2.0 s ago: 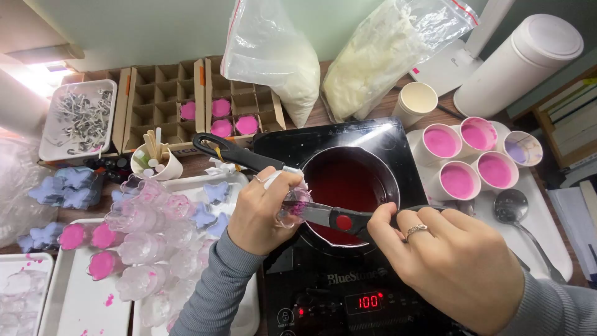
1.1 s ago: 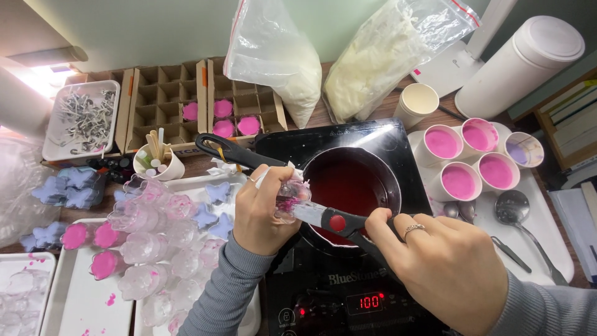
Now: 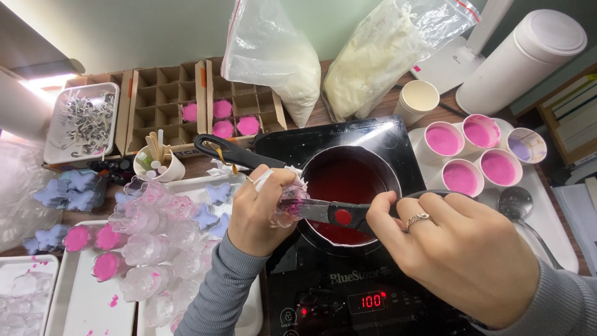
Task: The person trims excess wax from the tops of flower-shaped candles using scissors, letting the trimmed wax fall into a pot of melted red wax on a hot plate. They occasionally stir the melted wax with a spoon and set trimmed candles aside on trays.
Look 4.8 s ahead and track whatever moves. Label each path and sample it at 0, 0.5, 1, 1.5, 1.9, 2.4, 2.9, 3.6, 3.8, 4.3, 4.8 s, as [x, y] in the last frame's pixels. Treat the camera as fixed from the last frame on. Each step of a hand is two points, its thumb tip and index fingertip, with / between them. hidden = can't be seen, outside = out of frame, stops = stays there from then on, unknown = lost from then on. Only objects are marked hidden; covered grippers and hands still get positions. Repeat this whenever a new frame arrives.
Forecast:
black scissors with red pivot: [342, 217] [335, 215] [351, 208] [345, 209] [340, 210] [371, 207] [347, 214] [356, 211] [353, 215] [344, 219] [353, 216]
clear flower-shaped candle cup: [290, 203] [285, 199] [296, 197] [291, 198] [291, 195] [295, 194] [300, 202] [305, 190] [303, 199] [288, 200] [295, 202]
left hand: [304, 202]/[292, 181] [300, 186]/[285, 171] [306, 197]/[298, 176] [305, 197]/[295, 173] [303, 196]/[293, 170] [308, 195]/[281, 176] [300, 202]/[299, 175] [290, 180]/[294, 168] [296, 196]/[300, 170] [300, 199]/[290, 171] [303, 202]/[297, 173]
right hand: [410, 220]/[400, 202] [400, 223]/[387, 205] [427, 212]/[414, 189] [412, 212]/[397, 194] [387, 222]/[388, 201] [424, 233]/[433, 214] [405, 238]/[402, 210] [430, 229]/[412, 204] [426, 228]/[418, 207] [409, 231]/[402, 212] [427, 222]/[419, 201]

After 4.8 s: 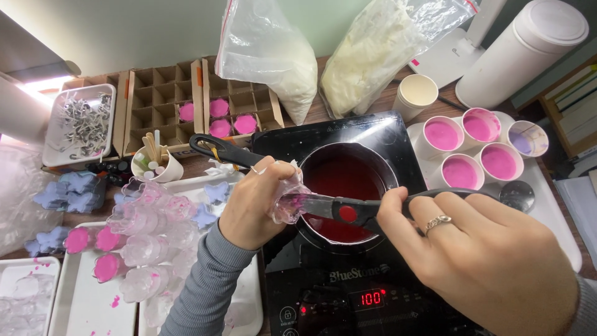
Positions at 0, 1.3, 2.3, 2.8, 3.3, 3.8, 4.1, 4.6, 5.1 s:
black scissors with red pivot: [348, 214] [394, 207] [400, 211] [412, 209] [378, 210] [375, 206] [381, 199] stops
clear flower-shaped candle cup: [291, 201] [314, 195] [343, 192] [331, 186] [326, 190] [322, 185] stops
left hand: [299, 201]/[292, 171] [314, 218]/[315, 169] [332, 207]/[333, 177] [313, 186]/[334, 161] [321, 192]/[336, 170] [311, 182]/[332, 159] [310, 176]/[330, 156] [318, 181]/[335, 161] [325, 180]/[340, 162]
right hand: [422, 217]/[413, 197] [457, 235]/[438, 203] [428, 256]/[453, 238] [437, 252]/[453, 230] [397, 249]/[410, 218] [431, 247]/[423, 217] [440, 245]/[428, 207] [424, 243]/[417, 214] [430, 241]/[419, 206]

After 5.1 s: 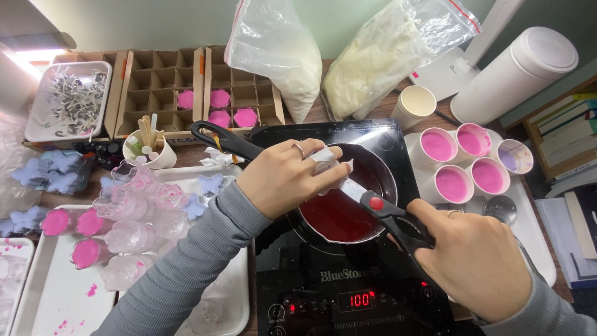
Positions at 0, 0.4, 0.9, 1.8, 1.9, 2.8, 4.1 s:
black scissors with red pivot: [376, 203] [374, 202] [375, 215] [388, 205] [382, 210] [384, 211] [373, 213]
left hand: [330, 179]/[346, 163] [331, 180]/[348, 161] [330, 179]/[343, 158] [314, 169]/[332, 146] [312, 169]/[331, 148] [316, 171]/[331, 148] [324, 175]/[342, 158]
right hand: [425, 245]/[416, 211] [413, 241]/[407, 205] [426, 254]/[415, 218] [400, 244]/[422, 221] [394, 247]/[416, 229] [394, 252]/[412, 232] [381, 255]/[404, 235]

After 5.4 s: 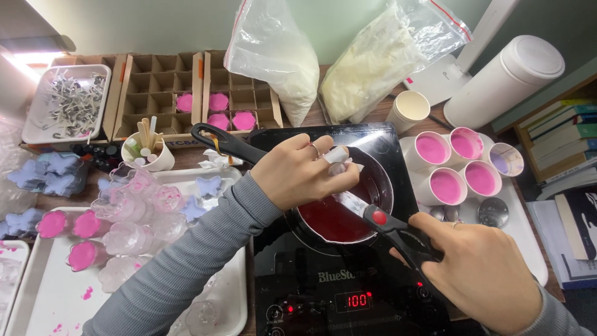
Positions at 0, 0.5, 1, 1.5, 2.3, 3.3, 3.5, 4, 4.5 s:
black scissors with red pivot: [380, 217] [381, 223] [389, 216] [372, 205] [378, 210] [398, 220] [405, 218] [368, 207] [374, 209]
clear flower-shaped candle cup: [338, 183] [337, 175] [337, 173] [334, 172] [337, 175] [310, 173] [309, 171] [319, 182] [317, 178]
left hand: [339, 169]/[344, 167] [339, 171]/[341, 169] [339, 167]/[342, 165] [333, 168]/[346, 159] [338, 168]/[351, 162] [309, 190]/[322, 147] [307, 187]/[317, 144] [310, 187]/[330, 157] [314, 186]/[327, 151]
right hand: [398, 253]/[416, 235] [406, 255]/[418, 232] [412, 252]/[424, 226] [393, 238]/[410, 214] [397, 241]/[408, 215] [418, 254]/[433, 232] [427, 256]/[440, 223] [416, 248]/[422, 229] [423, 247]/[433, 240]

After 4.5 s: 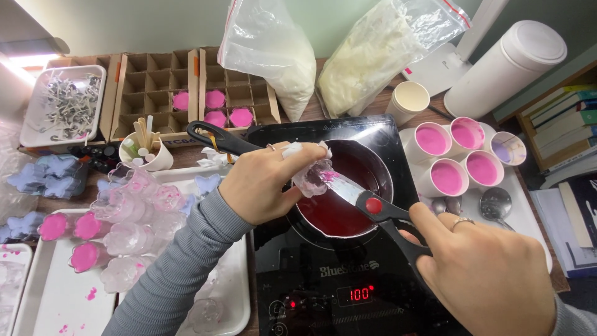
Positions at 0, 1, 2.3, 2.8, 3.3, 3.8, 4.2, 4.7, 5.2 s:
black scissors with red pivot: [373, 205] [361, 200] [406, 206] [407, 211] [376, 236] [318, 271] [269, 291] [294, 276] [306, 275]
clear flower-shaped candle cup: [313, 176] [312, 175] [301, 183] [303, 183] [308, 186] [218, 238] [155, 295] [212, 280] [221, 266]
left hand: [311, 184]/[322, 149] [316, 184]/[321, 146] [293, 198]/[307, 159] [298, 201]/[308, 158] [307, 206]/[302, 160] [231, 255]/[202, 215] [171, 314]/[136, 280] [227, 293]/[198, 266] [233, 281]/[207, 252]
right hand: [423, 243]/[433, 235] [405, 228]/[421, 227] [452, 241]/[441, 212] [444, 244]/[441, 210] [385, 279]/[389, 258] [328, 319]/[331, 300] [277, 335]/[285, 318] [304, 313]/[304, 299] [318, 292]/[309, 286]

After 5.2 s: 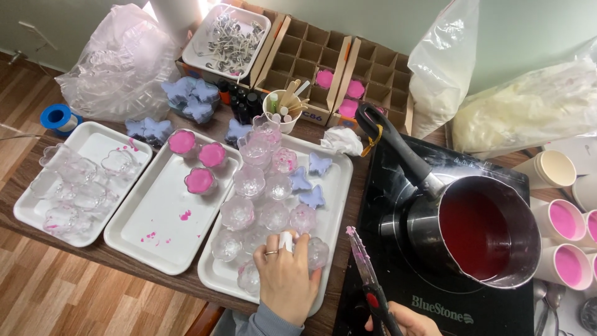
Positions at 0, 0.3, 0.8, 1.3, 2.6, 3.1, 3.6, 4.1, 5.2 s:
black scissors with red pivot: [372, 299] [369, 301] [402, 301] [459, 321] outside outside outside outside outside
small metal spoon: [538, 299] [538, 299] [538, 299] [538, 299] [551, 313] [558, 310] [545, 307] [537, 302] [558, 309]
left hand: [318, 271]/[306, 233] [319, 277]/[308, 235] [390, 318]/[385, 289] outside/[468, 334] outside outside outside outside outside
right hand: [382, 321]/[370, 311] [375, 318]/[371, 315] [393, 320]/[383, 303] outside/[423, 327] [536, 321]/[540, 321] [554, 331]/[552, 320] [548, 329]/[546, 317] [541, 322]/[535, 311] [567, 334]/[558, 319]

